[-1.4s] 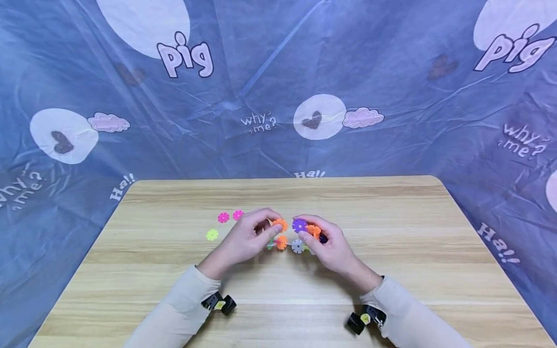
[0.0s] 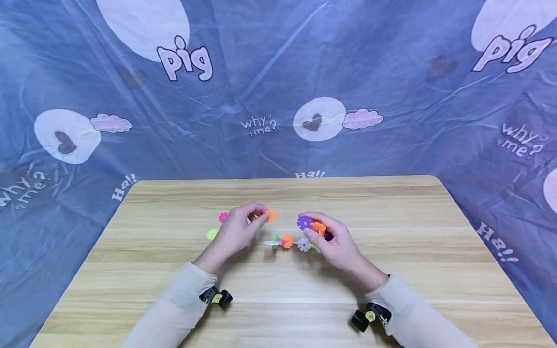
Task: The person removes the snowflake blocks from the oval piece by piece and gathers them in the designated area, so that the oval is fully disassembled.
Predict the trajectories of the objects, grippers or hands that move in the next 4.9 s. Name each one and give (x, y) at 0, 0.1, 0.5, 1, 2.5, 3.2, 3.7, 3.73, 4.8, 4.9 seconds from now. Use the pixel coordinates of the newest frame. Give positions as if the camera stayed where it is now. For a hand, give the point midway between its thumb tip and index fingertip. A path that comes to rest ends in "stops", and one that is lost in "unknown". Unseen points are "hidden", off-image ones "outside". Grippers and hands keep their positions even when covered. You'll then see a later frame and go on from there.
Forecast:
orange snowflake block: (270, 217) (267, 218) (261, 224) (260, 228) hidden hidden hidden hidden (260, 225) (260, 225)
purple snowflake block: (304, 222) (304, 222) (305, 221) (304, 224) (289, 220) (285, 218) (282, 215) (282, 215) (272, 206) (270, 205)
orange snowflake block: (313, 225) (314, 226) (314, 224) (313, 226) (299, 222) (295, 220) (293, 217) (293, 217) (299, 211) (300, 210)
orange snowflake block: (319, 229) (320, 229) (320, 228) (319, 230) (307, 227) (304, 224) (302, 221) (302, 221) (307, 218) (308, 217)
blue snowflake block: (328, 236) (329, 236) (329, 236) (328, 237) (318, 232) (314, 229) (312, 227) (312, 227) (317, 225) (318, 224)
left hand: (274, 217) (272, 218) (265, 225) (263, 227) (290, 222) (293, 221) (292, 218) (291, 218) (277, 207) (275, 207)

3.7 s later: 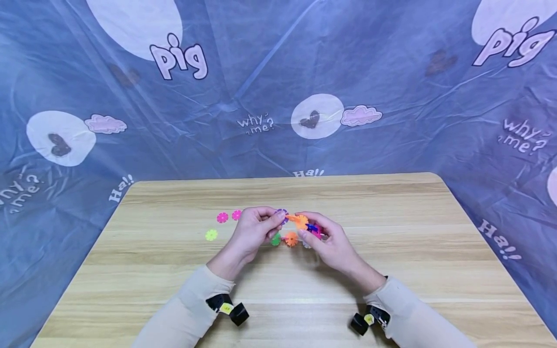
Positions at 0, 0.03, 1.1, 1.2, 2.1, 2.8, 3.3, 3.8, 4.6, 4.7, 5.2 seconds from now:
purple snowflake block: (281, 217) (281, 217) (271, 207) (268, 206) (270, 211) (270, 214) hidden hidden hidden hidden (269, 213)
left hand: (291, 219) (290, 219) (276, 208) (273, 208) (275, 211) (276, 212) (299, 207) (307, 222) (299, 213) stops

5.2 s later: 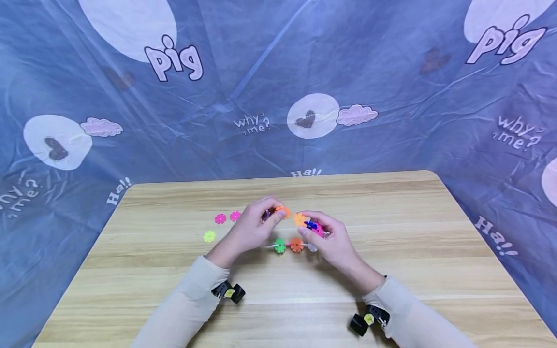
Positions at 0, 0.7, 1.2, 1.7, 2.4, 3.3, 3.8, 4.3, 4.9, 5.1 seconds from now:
orange snowflake block: (284, 212) (273, 221) (272, 227) (274, 230) hidden hidden hidden hidden (277, 233) (277, 233)
orange snowflake block: (300, 219) (305, 222) (304, 220) (303, 220) (302, 229) (288, 226) (289, 227) (290, 231) (284, 218) (283, 217)
blue snowflake block: (311, 225) (315, 227) (314, 226) (314, 227) (311, 232) (297, 226) stops
pink snowflake block: (319, 230) (324, 233) (323, 232) (323, 232) (319, 236) (306, 227) stops
left hand: (292, 216) (278, 220) (276, 226) (276, 229) (298, 232) (295, 225) (295, 228) (293, 232) (288, 219) (288, 217)

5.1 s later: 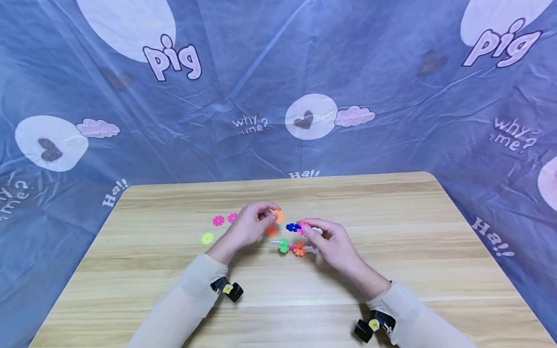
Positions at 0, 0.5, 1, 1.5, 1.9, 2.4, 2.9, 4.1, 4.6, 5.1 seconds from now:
blue snowflake block: (292, 227) (293, 228) (292, 229) (292, 230) (292, 226) (285, 225) (284, 225) (269, 223) (252, 234) (236, 242)
left hand: (284, 215) (286, 216) (286, 217) (287, 213) (294, 225) (296, 232) (294, 230) (274, 224) (256, 237) (240, 246)

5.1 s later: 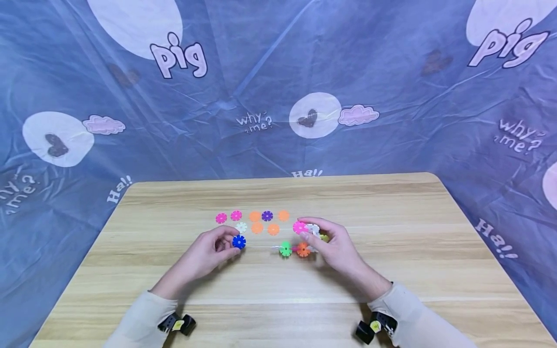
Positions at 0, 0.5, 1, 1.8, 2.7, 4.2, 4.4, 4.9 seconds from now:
multicolored snowflake block oval: (309, 242) (309, 241) (309, 241) (307, 242) (300, 247) stops
pink snowflake block: (299, 227) (300, 228) (300, 227) (296, 229) (289, 235) (278, 231) stops
white snowflake block: (309, 226) (309, 227) (309, 226) (305, 228) (298, 233) (288, 231) stops
left hand: (242, 246) (234, 248) (233, 244) (266, 237) (291, 239) (284, 235) stops
right hand: (306, 230) (306, 230) (306, 229) (302, 231) (296, 238) stops

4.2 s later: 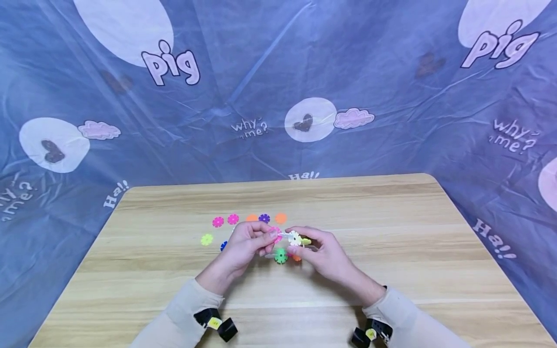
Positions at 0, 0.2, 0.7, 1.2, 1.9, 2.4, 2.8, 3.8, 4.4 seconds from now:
pink snowflake block: (276, 235) (275, 235) (273, 236) (270, 235) (262, 237) (254, 238) (252, 243) (251, 249) hidden
left hand: (281, 239) (281, 241) (281, 240) (276, 237) (268, 237) (259, 239) (256, 243) (254, 249) (288, 241)
right hand: (292, 242) (291, 244) (295, 245) (299, 245) (300, 245) (301, 247) (301, 246) (302, 248) (295, 249)

